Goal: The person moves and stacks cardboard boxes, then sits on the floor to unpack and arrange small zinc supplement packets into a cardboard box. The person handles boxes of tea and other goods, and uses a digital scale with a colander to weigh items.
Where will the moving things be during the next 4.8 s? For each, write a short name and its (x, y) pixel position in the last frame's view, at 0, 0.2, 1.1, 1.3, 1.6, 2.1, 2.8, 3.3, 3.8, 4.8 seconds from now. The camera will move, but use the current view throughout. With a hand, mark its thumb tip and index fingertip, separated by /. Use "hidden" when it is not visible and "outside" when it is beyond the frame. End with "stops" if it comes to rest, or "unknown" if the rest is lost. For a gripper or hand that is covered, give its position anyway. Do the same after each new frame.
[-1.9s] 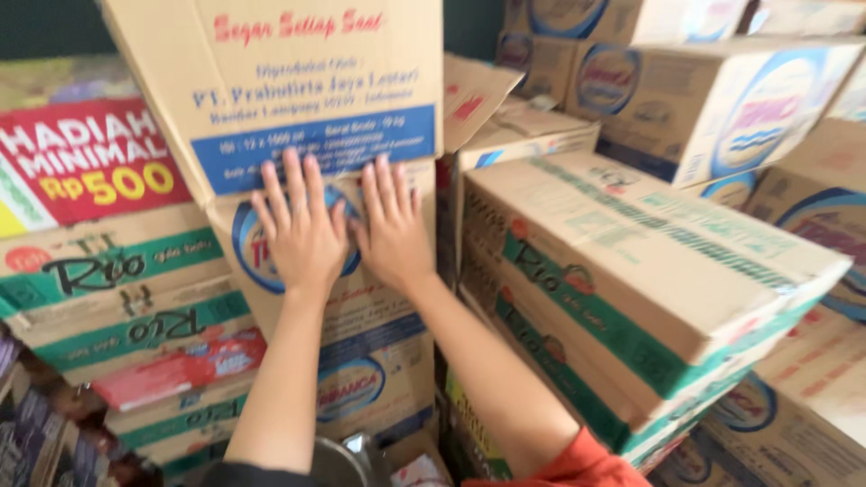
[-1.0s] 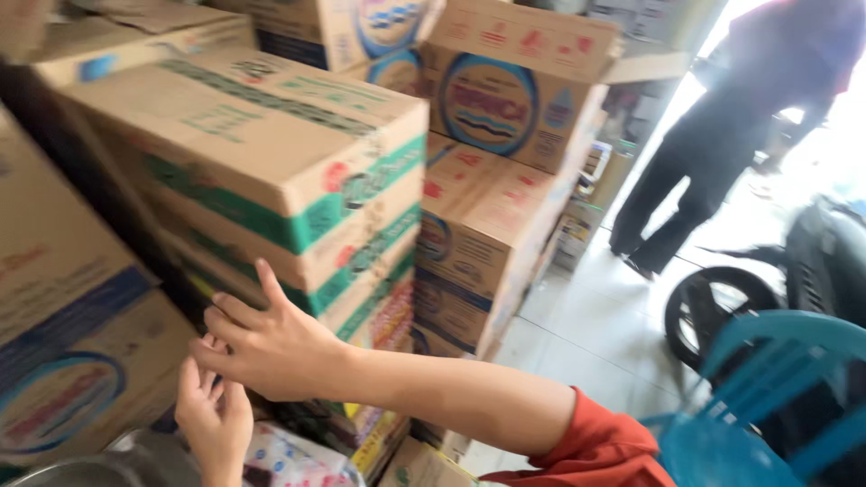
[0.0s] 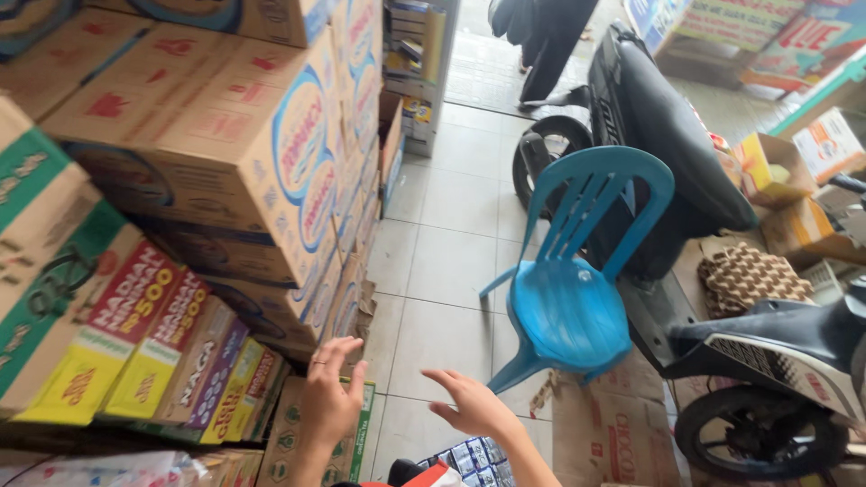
sheet of blue and silver ZINC sachets: (471, 463) (471, 463) (471, 463) (471, 463) (471, 463) (471, 463) (471, 463) outside outside outside
left hand: (360, 362)/(355, 341) (383, 363)/(379, 342) (468, 399)/(472, 380) (481, 392)/(489, 375) (502, 376)/(514, 364) (494, 376)/(507, 379) (454, 465)/(463, 465) outside/(496, 486) outside/(476, 473) (496, 479)/outside
right hand: (430, 406)/(424, 370) (475, 419)/(472, 384) (522, 455)/(527, 428) (522, 446)/(529, 423) (523, 438)/(535, 421) (483, 431)/(503, 432) (458, 485)/outside outside outside outside

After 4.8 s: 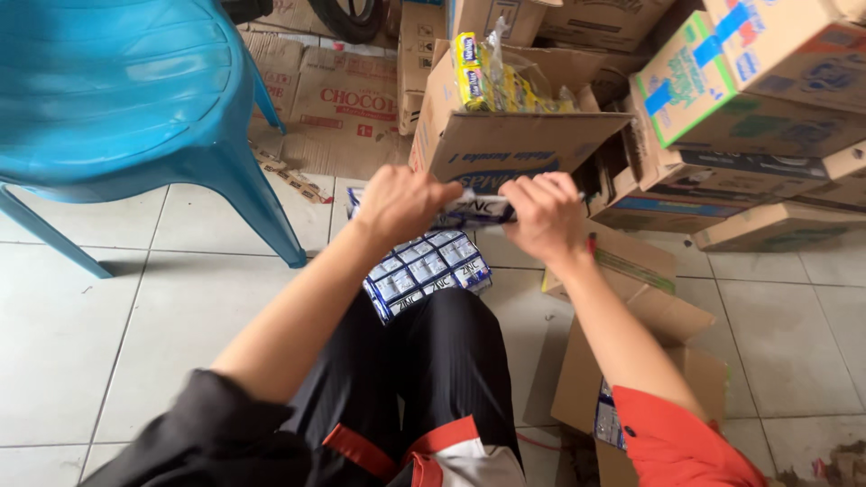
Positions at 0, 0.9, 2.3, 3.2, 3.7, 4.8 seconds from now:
sheet of blue and silver ZINC sachets: (470, 208) (422, 411) (422, 419) (403, 416) (407, 418) (373, 410)
left hand: (437, 202)/(451, 195) outside (442, 403)/(452, 371) (425, 378)/(432, 320) (424, 377)/(427, 333) (401, 372)/(390, 332)
right hand: (509, 209)/(508, 198) outside (485, 400)/(486, 381) (503, 407)/(522, 366) (479, 431)/(478, 405) (655, 436)/(662, 442)

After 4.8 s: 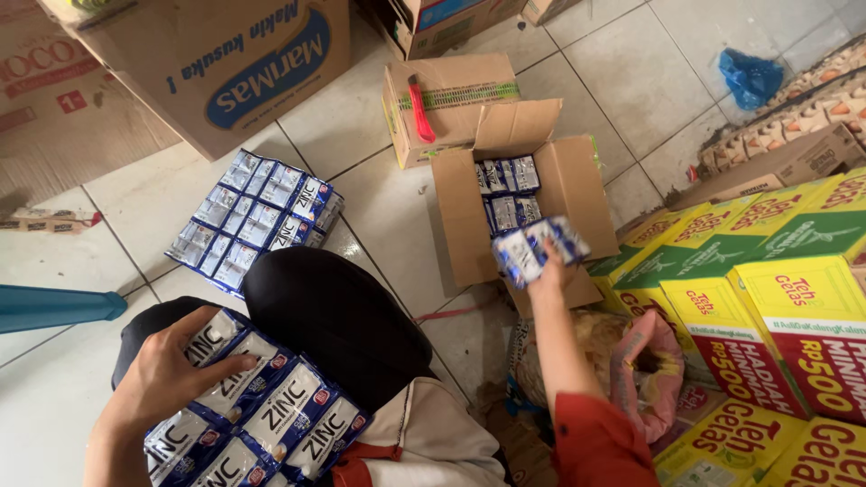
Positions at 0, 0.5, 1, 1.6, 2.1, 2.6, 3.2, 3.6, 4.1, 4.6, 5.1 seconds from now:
sheet of blue and silver ZINC sachets: (250, 413) (250, 412) (252, 417) (258, 427) (270, 415) (263, 442) (269, 442) (281, 430) (285, 419) (276, 418) (264, 397)
strip of blue and silver ZINC sachets: (539, 250) (439, 239) stops
open brown cardboard box: (522, 210) (523, 214) (507, 218) (403, 248) stops
left hand: (256, 360)/(225, 325) (255, 358)/(221, 320) (259, 359)/(222, 317) (268, 354)/(239, 301) (259, 386)/(235, 321) (255, 403)/(237, 370) (264, 419)/(244, 407) (271, 419)/(266, 396) (293, 405)/(293, 383) (288, 410)/(283, 394) (241, 388)/(234, 367)
right hand: (545, 235)/(555, 234) (475, 241)/(492, 233) (439, 278)/(462, 248) (372, 254)/(373, 236) (298, 363)/(288, 338) (265, 393)/(212, 347) (276, 403)/(277, 375) (303, 383)/(300, 369) (329, 361)/(321, 349) (322, 345)/(315, 339) (283, 328)/(242, 328)

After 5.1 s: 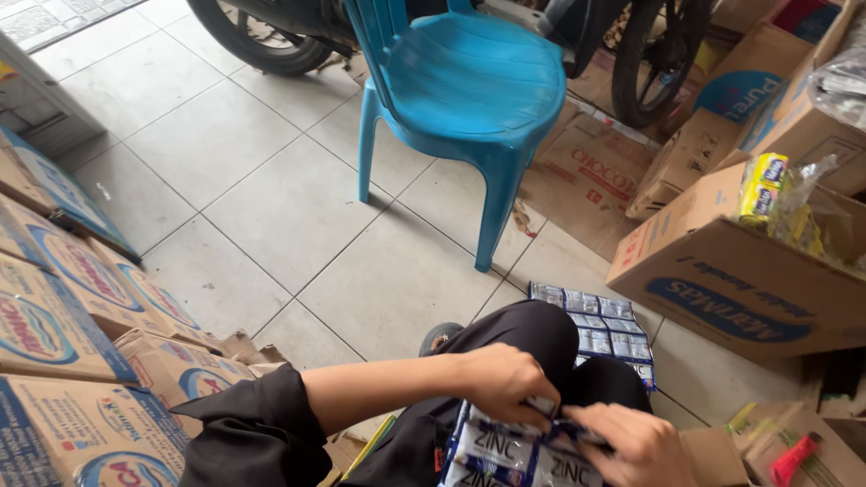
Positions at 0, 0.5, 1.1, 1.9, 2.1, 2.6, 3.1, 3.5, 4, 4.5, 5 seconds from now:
sheet of blue and silver ZINC sachets: (525, 449) (522, 461) (673, 373) (537, 463) (530, 469) outside outside outside outside outside outside
left hand: (541, 433)/(544, 416) (515, 462)/(532, 415) (631, 350)/(680, 331) (507, 452)/(525, 442) (580, 380)/(583, 338) (546, 460)/(520, 437) (520, 476)/(538, 423) outside/(518, 453) outside/(531, 474) (523, 470)/(535, 453) (502, 456)/(535, 456)
right hand: (581, 443)/(571, 409) (574, 472)/(562, 420) (713, 411)/(734, 382) (595, 470)/(594, 425) (591, 380)/(607, 349) (580, 467)/(574, 461) outside/(563, 437) outside/(547, 479) outside outside/(573, 475) outside

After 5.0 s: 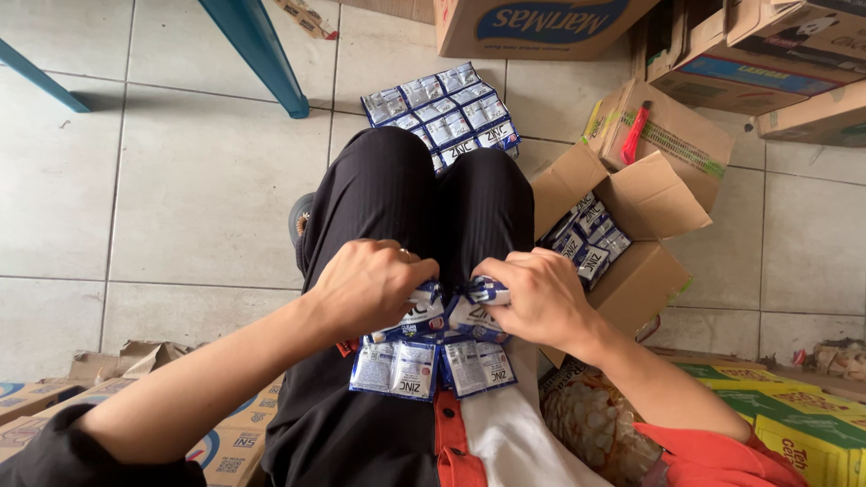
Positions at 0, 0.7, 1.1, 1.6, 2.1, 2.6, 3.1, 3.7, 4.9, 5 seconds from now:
sheet of blue and silver ZINC sachets: (402, 338) (417, 315) (487, 269) (500, 258) (532, 276) (547, 258) (566, 277) (575, 264) stops
strip of blue and silver ZINC sachets: (476, 341) (507, 316) (571, 288) (545, 289) (557, 276) stops
left hand: (398, 289)/(427, 269) (423, 285)/(428, 252) (485, 255)/(481, 226) (504, 244)/(490, 215) (588, 273)/(570, 249) (545, 242)/(530, 237) (546, 274)/(528, 238) (532, 252)/(523, 223) (387, 91)/(369, 68) (395, 84)/(379, 62)
right hand: (490, 297)/(483, 277) (527, 298)/(521, 256) (599, 283)/(614, 250) (552, 293)/(595, 290) (567, 281)/(542, 247) (575, 295)/(564, 259) (566, 290)/(569, 283) (581, 248)/(577, 248) (490, 166)/(490, 160) (478, 154)/(477, 148)

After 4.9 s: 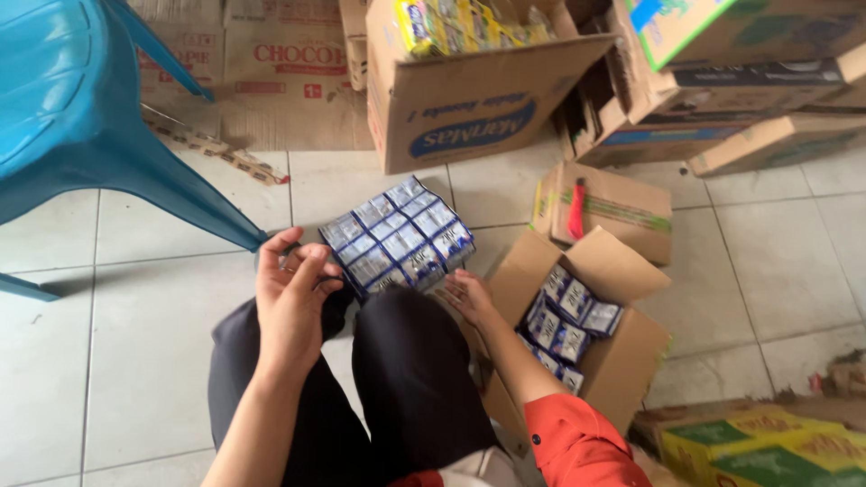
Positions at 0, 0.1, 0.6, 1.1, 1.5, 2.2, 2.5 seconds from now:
left hand: (319, 254)/(301, 234) (327, 244)/(311, 225) (335, 244)/(326, 227) (343, 243)/(333, 228) (348, 240)/(337, 225) (358, 234)/(348, 219) (360, 228)/(348, 216)
right hand: (450, 267)/(451, 260) (436, 259)/(436, 250) (398, 239)/(409, 245) (404, 239)/(412, 244) (423, 266)/(428, 264) (421, 259)/(420, 255) (423, 252)/(429, 252)

